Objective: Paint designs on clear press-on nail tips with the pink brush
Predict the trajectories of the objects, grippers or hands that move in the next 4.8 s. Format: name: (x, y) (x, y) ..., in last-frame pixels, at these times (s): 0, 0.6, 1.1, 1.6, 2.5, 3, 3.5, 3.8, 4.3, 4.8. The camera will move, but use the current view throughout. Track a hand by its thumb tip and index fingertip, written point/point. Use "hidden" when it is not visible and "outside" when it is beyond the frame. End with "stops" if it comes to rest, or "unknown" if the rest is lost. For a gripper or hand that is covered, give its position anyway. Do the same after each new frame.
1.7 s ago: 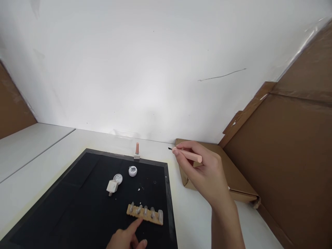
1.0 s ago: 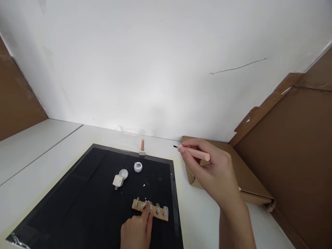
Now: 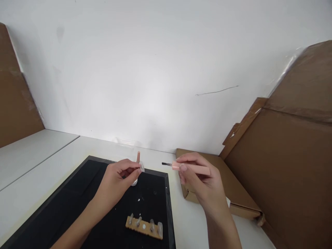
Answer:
pink-handled nail brush: (188, 168) (156, 148) (152, 148) (147, 148) (145, 146) (148, 144) (142, 145) (143, 145) (146, 143) (137, 143)
clear press-on nail tip on a small metal stand: (142, 167) (129, 146) (128, 149) (131, 157) (135, 152) (131, 151) (130, 149) (132, 150) (129, 146) (125, 143)
left hand: (139, 170)/(143, 171) (128, 147)/(132, 152) (125, 147)/(128, 149) (125, 153)/(132, 156) (131, 148)/(137, 153) (129, 148)/(131, 153) (129, 146)/(131, 150) (130, 146)/(132, 152) (127, 145)/(128, 149) (124, 141)/(125, 148)
right hand: (177, 158)/(174, 163) (150, 151)/(146, 150) (147, 153)/(141, 151) (145, 148)/(136, 161) (140, 145)/(137, 152) (146, 142)/(140, 148) (137, 145)/(130, 148) (139, 145)/(132, 148) (143, 141)/(138, 143) (137, 139)/(132, 140)

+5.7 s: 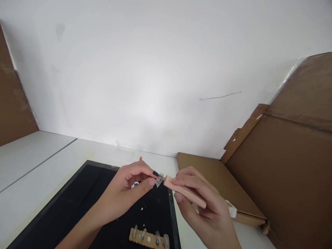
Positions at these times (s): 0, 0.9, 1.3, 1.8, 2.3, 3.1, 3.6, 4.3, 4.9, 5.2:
pink-handled nail brush: (181, 190) (189, 192) (187, 200) (189, 203) (188, 193) (192, 198) (182, 194) (186, 199) (184, 194) (189, 196)
clear press-on nail tip on a small metal stand: (159, 181) (155, 178) (155, 174) (156, 174) (156, 173) (155, 170) (158, 176) (156, 175) (157, 180) (155, 178)
left hand: (156, 177)/(158, 186) (152, 174)/(155, 178) (151, 171)/(155, 174) (152, 170)/(156, 174) (157, 171)/(159, 177) (154, 168)/(155, 179) (156, 173)/(159, 178) (152, 170)/(157, 176) (152, 173)/(157, 180) (148, 170)/(154, 176)
right hand: (177, 189)/(169, 186) (182, 188)/(176, 183) (179, 193)/(172, 190) (179, 195)/(173, 194) (179, 189)/(174, 182) (183, 191)/(176, 186) (176, 190)/(168, 184) (180, 196)/(168, 190) (179, 188)/(167, 184) (183, 192)/(171, 188)

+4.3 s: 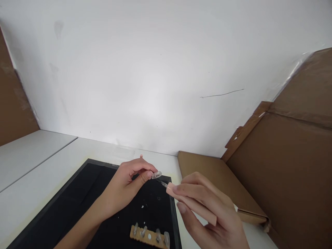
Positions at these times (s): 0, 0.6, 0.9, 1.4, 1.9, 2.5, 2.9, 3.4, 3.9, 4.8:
pink-handled nail brush: (188, 201) (186, 195) (191, 198) (185, 200) (187, 197) (187, 201) (190, 191) (183, 191) stops
clear press-on nail tip on a small metal stand: (157, 175) (158, 181) (156, 178) (161, 180) (161, 186) (161, 187) (156, 175) (160, 175) stops
left hand: (153, 170)/(158, 176) (153, 173)/(158, 180) (149, 170)/(155, 176) (153, 172)/(162, 178) (152, 176)/(162, 184) (153, 176)/(163, 184) (151, 171)/(157, 175) (158, 172)/(159, 179) (158, 169)/(159, 176) (158, 172)/(159, 180)
right hand: (182, 198)/(169, 192) (181, 189)/(168, 185) (185, 193)/(173, 189) (181, 195)/(166, 195) (184, 191)/(170, 189) (182, 194)/(168, 196) (184, 185)/(173, 180) (177, 188)/(168, 180) stops

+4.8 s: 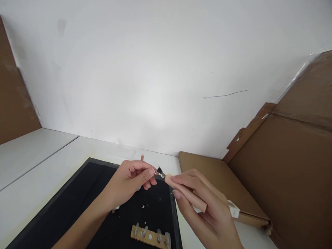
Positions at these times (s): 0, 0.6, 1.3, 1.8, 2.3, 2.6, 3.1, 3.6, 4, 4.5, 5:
pink-handled nail brush: (182, 190) (190, 198) (186, 197) (184, 192) (185, 199) (190, 198) (188, 201) (184, 194) (188, 197) (184, 198) (191, 192)
clear press-on nail tip on a small metal stand: (160, 174) (159, 170) (159, 174) (157, 175) (156, 174) (155, 172) (157, 171) (156, 177) (155, 182) (158, 183) (157, 185)
left hand: (158, 170)/(159, 178) (156, 167)/(156, 175) (157, 165)/(157, 178) (156, 166)/(156, 178) (155, 165)/(155, 179) (155, 163)/(154, 176) (156, 163)/(155, 176) (156, 168)/(156, 178) (154, 168)/(156, 180) (154, 172)/(158, 181) (153, 173)/(157, 179)
right hand: (177, 187)/(168, 180) (182, 189)/(173, 188) (179, 191)/(171, 190) (178, 190)/(169, 183) (178, 191)/(171, 192) (182, 194)/(173, 188) (180, 193)/(172, 191) (177, 189)/(169, 185) (181, 187)/(175, 191) (178, 193)/(171, 190) (184, 185)/(178, 185)

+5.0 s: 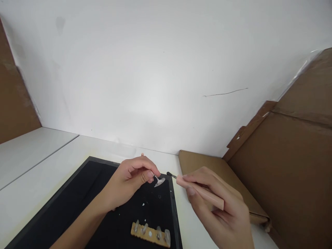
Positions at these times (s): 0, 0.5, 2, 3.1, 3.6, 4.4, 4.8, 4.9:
pink-handled nail brush: (196, 189) (193, 189) (190, 192) (188, 191) (195, 191) (192, 195) (188, 190) (188, 191)
clear press-on nail tip on a small metal stand: (160, 182) (161, 169) (163, 172) (160, 173) (156, 176) (154, 178) (156, 181) (157, 180)
left hand: (156, 171)/(160, 176) (159, 173)/(159, 169) (161, 176)/(161, 170) (161, 171)/(160, 168) (158, 173)/(158, 170) (159, 174)/(157, 171) (161, 175)/(160, 174) (161, 176)/(160, 173)
right hand: (188, 183)/(182, 182) (185, 184)/(179, 179) (181, 186)/(173, 180) (182, 186)/(173, 184) (185, 186)/(179, 184) (182, 186)/(177, 189) (180, 186)/(174, 182) (179, 186)/(174, 184)

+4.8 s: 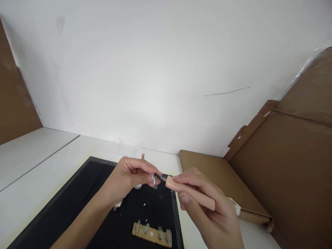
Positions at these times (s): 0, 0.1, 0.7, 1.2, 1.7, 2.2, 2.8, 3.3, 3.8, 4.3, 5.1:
pink-handled nail brush: (186, 191) (186, 192) (190, 190) (188, 192) (195, 196) (189, 188) (190, 198) (193, 196) (192, 191) (188, 193) (188, 193)
clear press-on nail tip on a small metal stand: (155, 181) (155, 181) (154, 179) (157, 179) (158, 177) (159, 177) (162, 176) (160, 174) (159, 172) stops
left hand: (159, 176)/(159, 174) (160, 176)/(159, 174) (157, 174)/(157, 173) (158, 176)/(159, 174) (158, 174)/(159, 173) (157, 174)/(161, 174) (157, 173)/(160, 176) (156, 171)/(159, 173) (156, 170)/(158, 170) (159, 168)/(160, 168) (161, 167)/(163, 173)
right hand: (178, 186)/(172, 183) (177, 186)/(172, 185) (182, 184)/(176, 182) (180, 187)/(174, 185) (183, 187)/(177, 186) (181, 184)/(175, 181) (182, 189)/(174, 189) (183, 188)/(175, 187) (183, 186)/(176, 182) stops

